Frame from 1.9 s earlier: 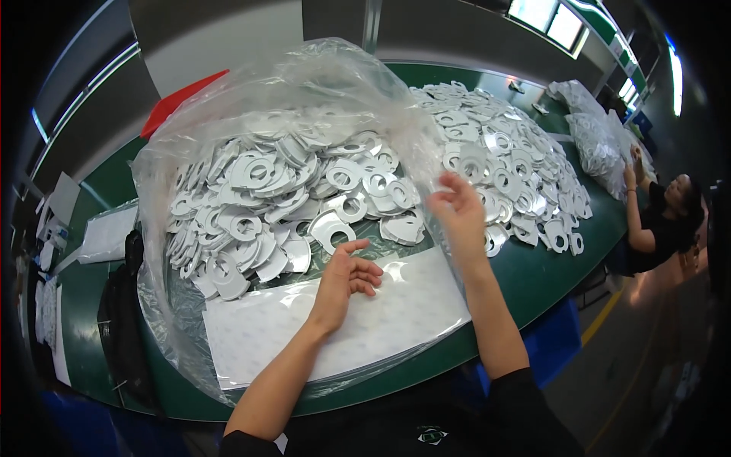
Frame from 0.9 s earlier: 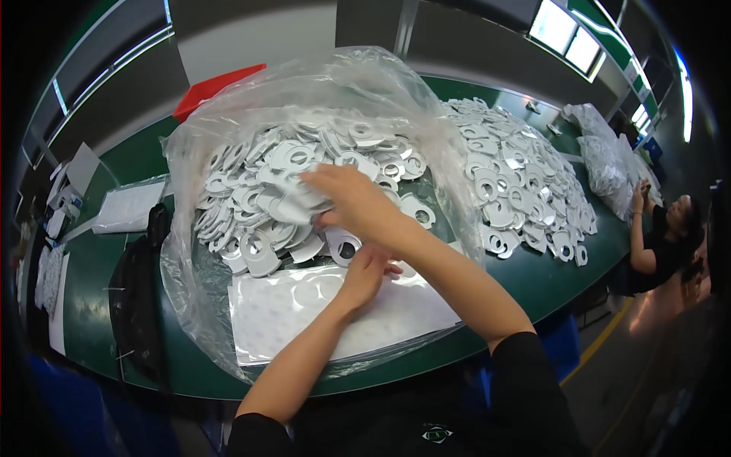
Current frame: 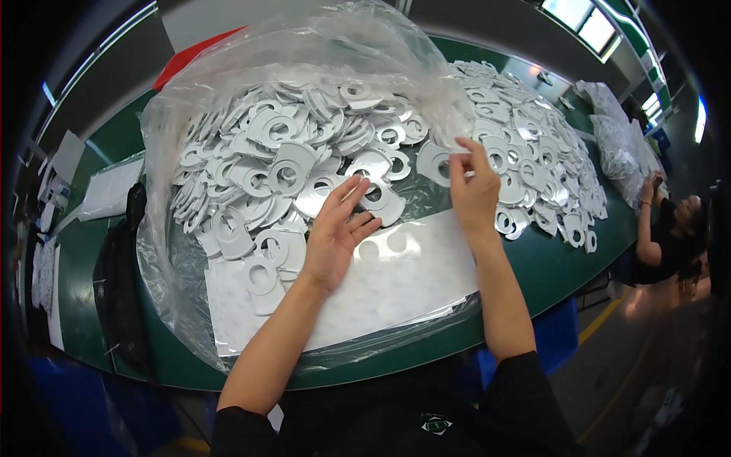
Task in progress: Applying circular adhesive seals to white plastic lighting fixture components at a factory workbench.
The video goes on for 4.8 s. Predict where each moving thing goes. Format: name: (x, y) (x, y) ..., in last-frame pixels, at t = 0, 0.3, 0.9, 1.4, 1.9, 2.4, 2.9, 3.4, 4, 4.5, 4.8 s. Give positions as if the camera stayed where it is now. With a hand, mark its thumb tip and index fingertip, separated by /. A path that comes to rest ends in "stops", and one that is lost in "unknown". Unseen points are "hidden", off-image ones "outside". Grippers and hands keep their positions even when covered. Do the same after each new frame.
white plastic fixture plate: (437, 163) (388, 220) (343, 213) (344, 211) (352, 215) (358, 222) (359, 221) (360, 223) (358, 223) (362, 223) (368, 227)
translucent adhesive ring seal: hidden hidden hidden hidden (391, 228) (359, 212) (358, 212) (357, 212) (356, 213) (360, 214) (367, 219)
left hand: (348, 202)/(356, 179) (366, 221)/(367, 180) (312, 188)/(363, 187) (308, 189)/(365, 186) (319, 192)/(371, 199) (323, 193)/(378, 214) (324, 192)/(377, 215) (358, 211)/(376, 215) (359, 218)/(366, 206) (364, 218)/(369, 204) (370, 227)/(375, 206)
right hand: (454, 159)/(458, 143) (399, 199)/(394, 183) (366, 258)/(368, 243) (359, 305)/(354, 282) (388, 237)/(398, 227) (379, 213)/(386, 207) unknown

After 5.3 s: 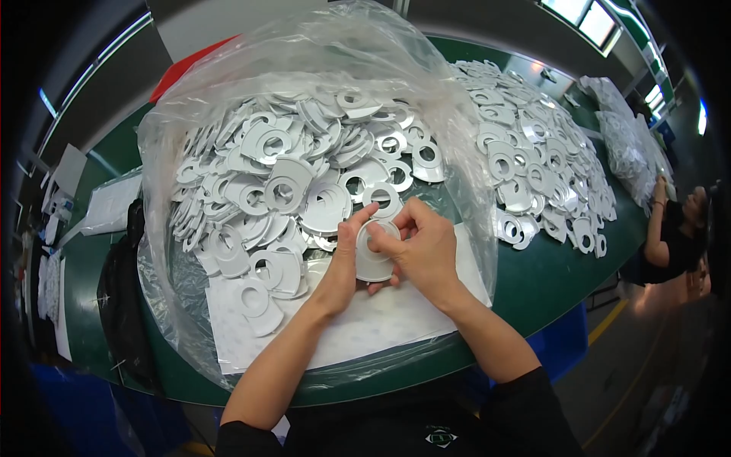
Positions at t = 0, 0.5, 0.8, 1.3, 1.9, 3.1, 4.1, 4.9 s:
white plastic fixture plate: (376, 250) (372, 249) (371, 250) (496, 110) hidden hidden hidden hidden
white plastic fixture plate: (382, 200) (382, 200) (382, 200) (382, 200) hidden (357, 232) (361, 239) (361, 238)
left hand: (337, 217)/(377, 208) (329, 213)/(374, 208) (331, 210)/(380, 213) (332, 213)/(379, 214) (335, 210)/(350, 192) (321, 203)/(378, 211) (324, 205)/(383, 226) (322, 205)/(377, 227)
right hand: (374, 230)/(398, 240) (384, 248)/(395, 235) (388, 233)/(398, 232) (524, 150)/(501, 148) (403, 212)/(411, 207) (382, 354)/(373, 348) (376, 224)/(384, 222) (375, 230)/(384, 224)

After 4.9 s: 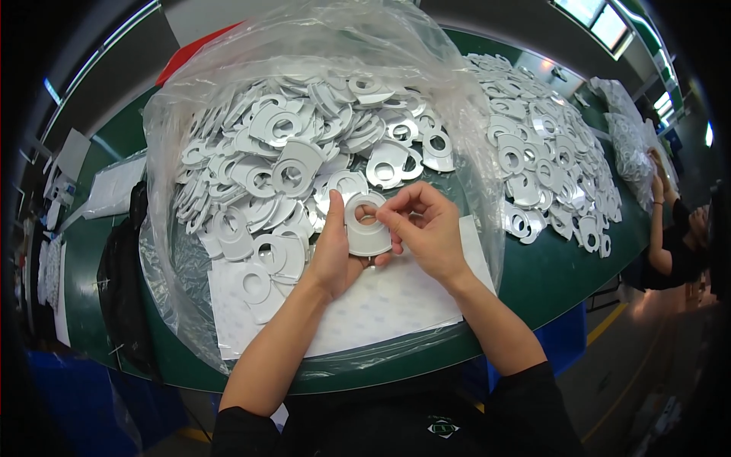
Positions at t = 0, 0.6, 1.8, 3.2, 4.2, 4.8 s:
white plastic fixture plate: (368, 224) (368, 225) (383, 237) hidden hidden hidden
white plastic fixture plate: (346, 189) (346, 189) (346, 189) (354, 192) (341, 208) (369, 226)
translucent adhesive ring seal: (365, 213) (366, 211) (386, 225) hidden hidden hidden
glossy white seal backing sheet: (377, 292) (377, 292) (377, 292) (377, 292) (389, 294) (392, 297)
left hand: (329, 189)/(385, 213) (375, 216)/(381, 205) (340, 195)/(396, 201) (363, 207)/(352, 183) (307, 193)/(342, 196) (327, 195)/(389, 207)
right hand: (383, 216)/(392, 210) (402, 217)/(391, 200) (378, 227)/(410, 222) (507, 151)/(499, 139) (382, 286)/(383, 259) (409, 207)/(415, 199)

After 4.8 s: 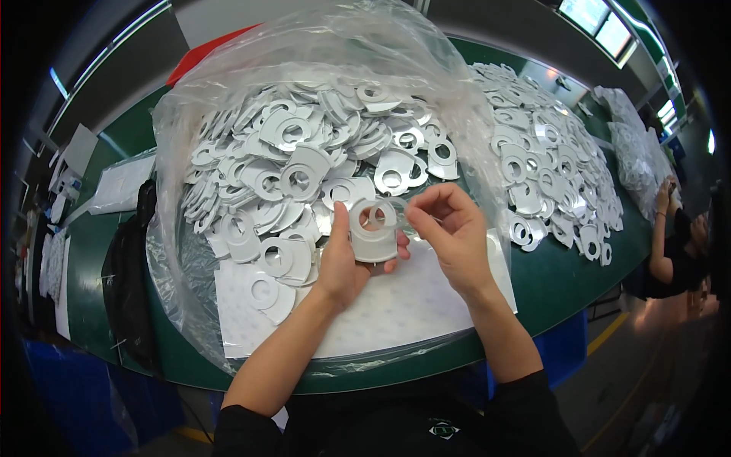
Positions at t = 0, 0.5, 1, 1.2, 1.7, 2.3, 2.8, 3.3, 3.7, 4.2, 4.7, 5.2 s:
white plastic fixture plate: (373, 231) (374, 234) (374, 234) (374, 234) (373, 234) (375, 235) (384, 240) (388, 243) (385, 241) hidden hidden hidden
translucent adhesive ring seal: (392, 213) (373, 222) (373, 223) (372, 222) (371, 222) (375, 222) (384, 228) (391, 232) (388, 230) hidden hidden hidden
left hand: (333, 200)/(393, 214) (339, 203)/(391, 221) (338, 203)/(389, 219) (338, 203)/(389, 220) (376, 219)/(390, 220) (380, 226)/(382, 211) (375, 215)/(394, 212) (347, 202)/(394, 208) (348, 200)/(394, 209) (341, 264)/(328, 211) (296, 282)/(280, 258) (286, 249)/(271, 245)
right hand: (413, 213)/(418, 206) (392, 220)/(400, 217) (393, 222)/(399, 220) (392, 222)/(399, 221) (390, 224)/(401, 225) (402, 221)/(401, 198) (401, 219)/(400, 223) (389, 238)/(422, 233) (406, 227)/(414, 225) (448, 187)/(447, 171) (359, 311)/(355, 288) (365, 311)/(364, 297)

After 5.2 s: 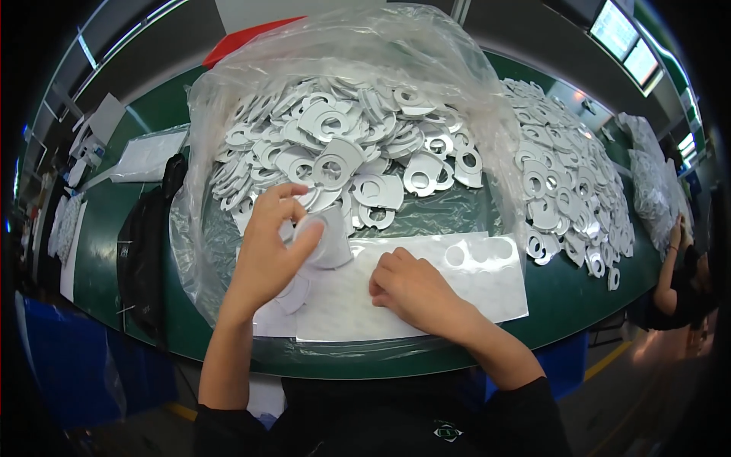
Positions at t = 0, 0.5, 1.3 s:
white plastic fixture plate: (324, 238) (381, 216) (394, 236)
left hand: (314, 233)/(300, 228) (345, 194)/(385, 200) (356, 204)/(412, 227)
right hand: (380, 304)/(381, 290) (383, 304)/(382, 283) (486, 193)/(476, 198)

